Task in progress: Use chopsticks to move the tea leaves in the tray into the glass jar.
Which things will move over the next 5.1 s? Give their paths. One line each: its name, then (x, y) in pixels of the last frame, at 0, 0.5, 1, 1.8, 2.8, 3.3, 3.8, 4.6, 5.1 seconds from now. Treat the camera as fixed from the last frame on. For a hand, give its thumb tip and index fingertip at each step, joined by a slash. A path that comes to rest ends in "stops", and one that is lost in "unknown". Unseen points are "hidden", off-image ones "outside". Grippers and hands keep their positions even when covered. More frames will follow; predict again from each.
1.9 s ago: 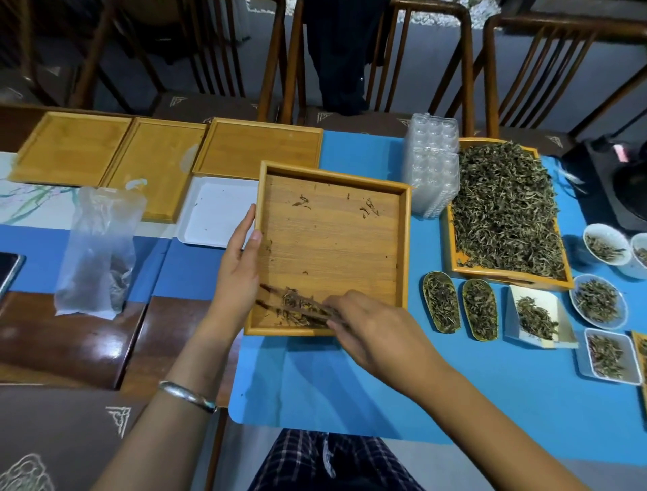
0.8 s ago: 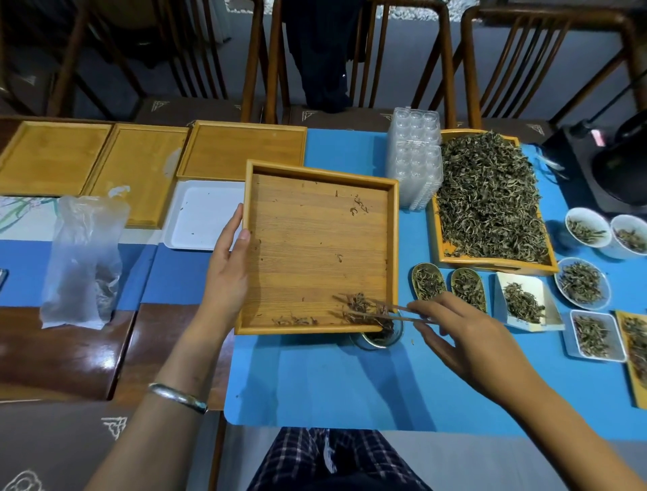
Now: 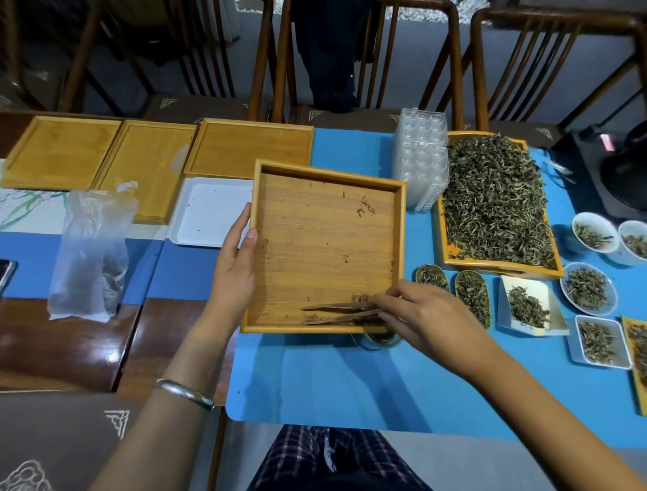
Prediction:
deep square wooden tray: (326, 250) (326, 249) (322, 247) (330, 246) (335, 240) (333, 236) (338, 233) (347, 222) (337, 220)
wooden chopstick tongs: (349, 313) (375, 310) (311, 313) (421, 323) (420, 253) (412, 307) (414, 241) (424, 285) (404, 334)
small bunch of tea leaves: (364, 307) (367, 309) (373, 312) (383, 317) (382, 329) stops
left hand: (253, 228)/(251, 205) (252, 228)/(250, 204) (245, 225)/(241, 202) (257, 221)/(254, 195) (259, 216)/(256, 186) (259, 215)/(255, 186) (264, 214)/(258, 182) (272, 209)/(265, 170) (259, 210)/(254, 173)
right hand: (383, 316)/(372, 299) (409, 322)/(398, 303) (348, 315)/(340, 303) (457, 345)/(446, 323) (440, 289)/(448, 273) (418, 340)/(423, 330) (422, 270)/(431, 259) (428, 321)/(437, 311) (408, 367)/(416, 363)

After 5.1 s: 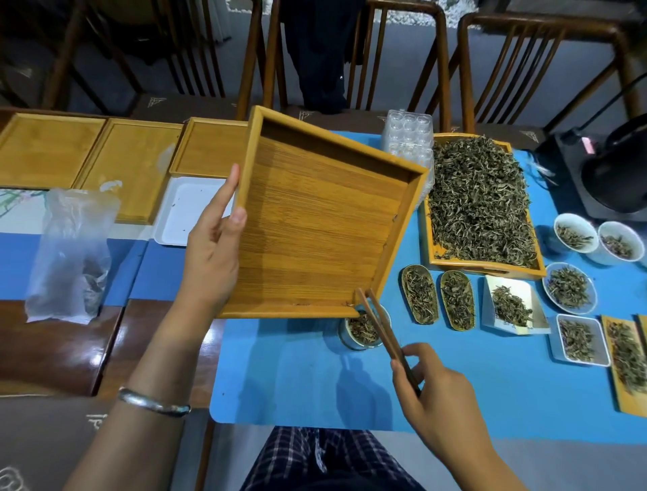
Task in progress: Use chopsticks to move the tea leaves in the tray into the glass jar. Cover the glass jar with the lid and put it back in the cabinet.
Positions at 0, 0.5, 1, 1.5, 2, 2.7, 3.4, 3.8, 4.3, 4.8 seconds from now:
deep square wooden tray: (318, 220) (326, 229) (329, 227) (329, 232) (319, 248) (293, 260) (172, 315) (175, 317) (181, 300) (178, 304)
wooden chopstick tongs: (386, 333) (392, 304) (369, 343) (406, 342) (406, 336) (425, 352) (239, 275) (256, 291) (252, 280) (241, 279)
left hand: (239, 209)/(234, 172) (246, 214)/(242, 176) (249, 211)/(246, 174) (250, 214)/(250, 178) (236, 223)/(233, 191) (204, 248)/(206, 232) (101, 297)/(118, 284) (123, 295)/(133, 283) (137, 284)/(143, 271) (138, 289)/(142, 280)
right hand: (389, 366)/(397, 362) (391, 339)/(400, 329) (388, 365)/(381, 361) (430, 361)/(425, 371) (426, 360)/(427, 364) (444, 381)/(451, 388) (256, 306)/(253, 317) (254, 316)/(249, 330) (252, 301)/(247, 314) (242, 300)/(241, 311)

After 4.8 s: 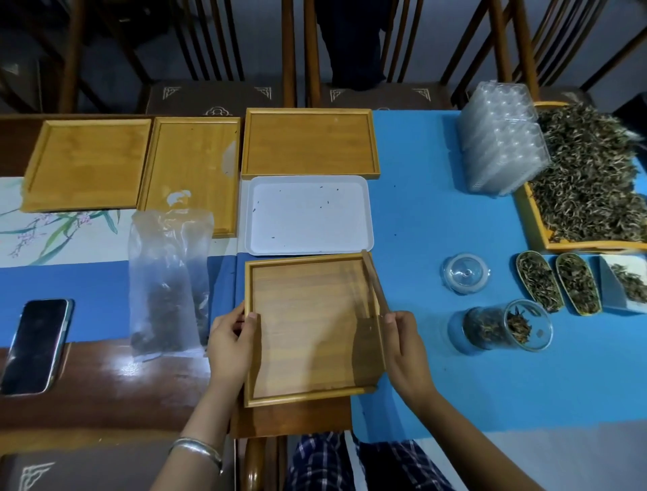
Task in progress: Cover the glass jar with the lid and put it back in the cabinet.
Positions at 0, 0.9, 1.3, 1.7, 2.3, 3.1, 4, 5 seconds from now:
wooden chopstick tongs: (377, 292) outside outside (616, 328) (630, 334) outside outside outside
glass jar: (505, 327) (504, 326) (499, 321) (497, 323) (511, 317) (528, 298) (537, 304) (549, 297)
small bunch of tea leaves: (508, 327) (504, 327) (500, 322) (496, 324) (507, 318) (523, 299) (531, 305) (544, 299)
left hand: (250, 313)/(246, 301) (539, 363)/(512, 294) (534, 348)/(509, 304) (532, 352)/(506, 303) (541, 341)/(530, 294) (566, 334)/(555, 275) (568, 342)/(575, 280) (593, 334)/(587, 273)
right hand: (389, 316)/(383, 327) outside outside/(638, 347) (598, 325)/(626, 335) (616, 340)/(606, 336) outside outside outside

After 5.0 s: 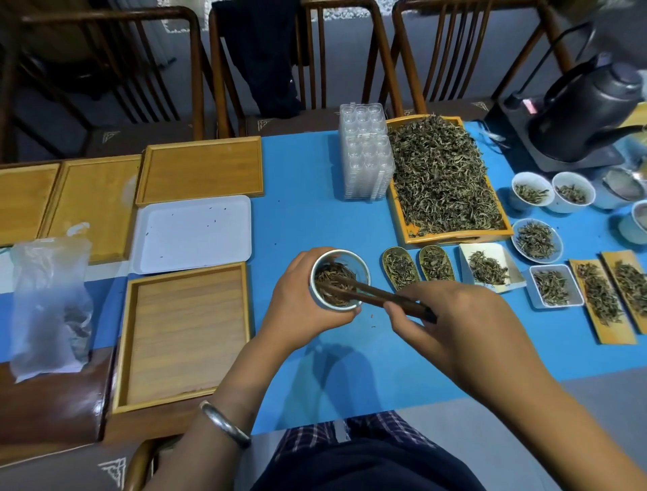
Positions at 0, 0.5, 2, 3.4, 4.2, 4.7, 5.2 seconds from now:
wooden chopstick tongs: (379, 297) (376, 299) (341, 243) (231, 246) stops
glass jar: (338, 281) (347, 285) (285, 293) (211, 271) (271, 277) (272, 280) (283, 271)
glass jar lid: (333, 271) (333, 271) (333, 271) (333, 271) (331, 273) (334, 261) (302, 239)
small bunch of tea leaves: (335, 283) (343, 287) (285, 297) (211, 274) (272, 281) (271, 284) (282, 272)
left hand: (358, 308)/(345, 257) (366, 313)/(354, 260) (315, 313)/(284, 271) (239, 283)/(210, 252) (293, 293)/(271, 263) (293, 300)/(275, 264) (303, 293)/(291, 251)
right hand: (389, 308)/(400, 317) (381, 323)/(405, 331) (378, 257)/(382, 266) (270, 223)/(275, 221) (326, 293)/(330, 254) (318, 279)/(329, 247) (282, 272)/(292, 217)

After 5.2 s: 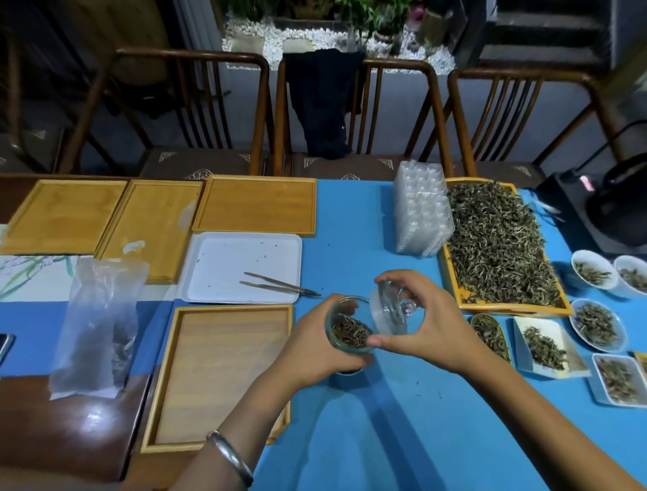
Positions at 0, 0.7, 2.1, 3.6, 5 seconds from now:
glass jar: (351, 332) (365, 364) (408, 418) (463, 362) hidden
glass jar lid: (389, 309) (379, 331) (434, 366) (479, 289) hidden
small bunch of tea leaves: (350, 332) (356, 401) (395, 452) (455, 396) hidden
left hand: (372, 360)/(360, 311) (393, 377)/(392, 319) (446, 418)/(457, 353) (510, 374)/(491, 307) unknown
right hand: (367, 342)/(376, 282) (358, 360)/(349, 298) (407, 367)/(384, 331) (526, 404)/(504, 301) unknown

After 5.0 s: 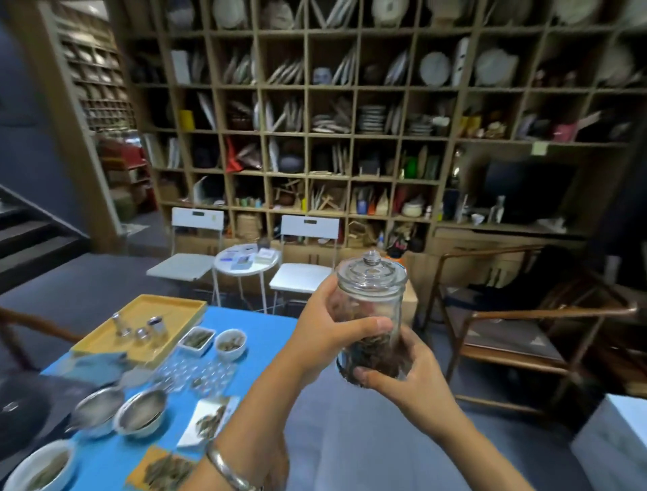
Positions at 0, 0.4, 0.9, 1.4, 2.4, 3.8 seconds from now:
glass jar: (369, 326) (402, 246) (378, 167) (385, 151) (369, 116) (364, 126)
glass jar lid: (371, 272) (406, 208) (381, 143) (388, 133) (370, 100) (364, 114)
small bunch of tea leaves: (369, 354) (403, 261) (378, 177) (384, 158) (368, 121) (364, 131)
left hand: (389, 327)/(374, 273) (414, 242)/(406, 212) (385, 161)/(383, 148) (392, 147)/(389, 136) (374, 109)/(371, 106) (368, 120)/(362, 120)
right hand: (356, 374)/(368, 325) (391, 266)/(401, 243) (372, 177)/(378, 169) (381, 158)/(386, 151) (365, 120)/(369, 117) (360, 129)/(367, 126)

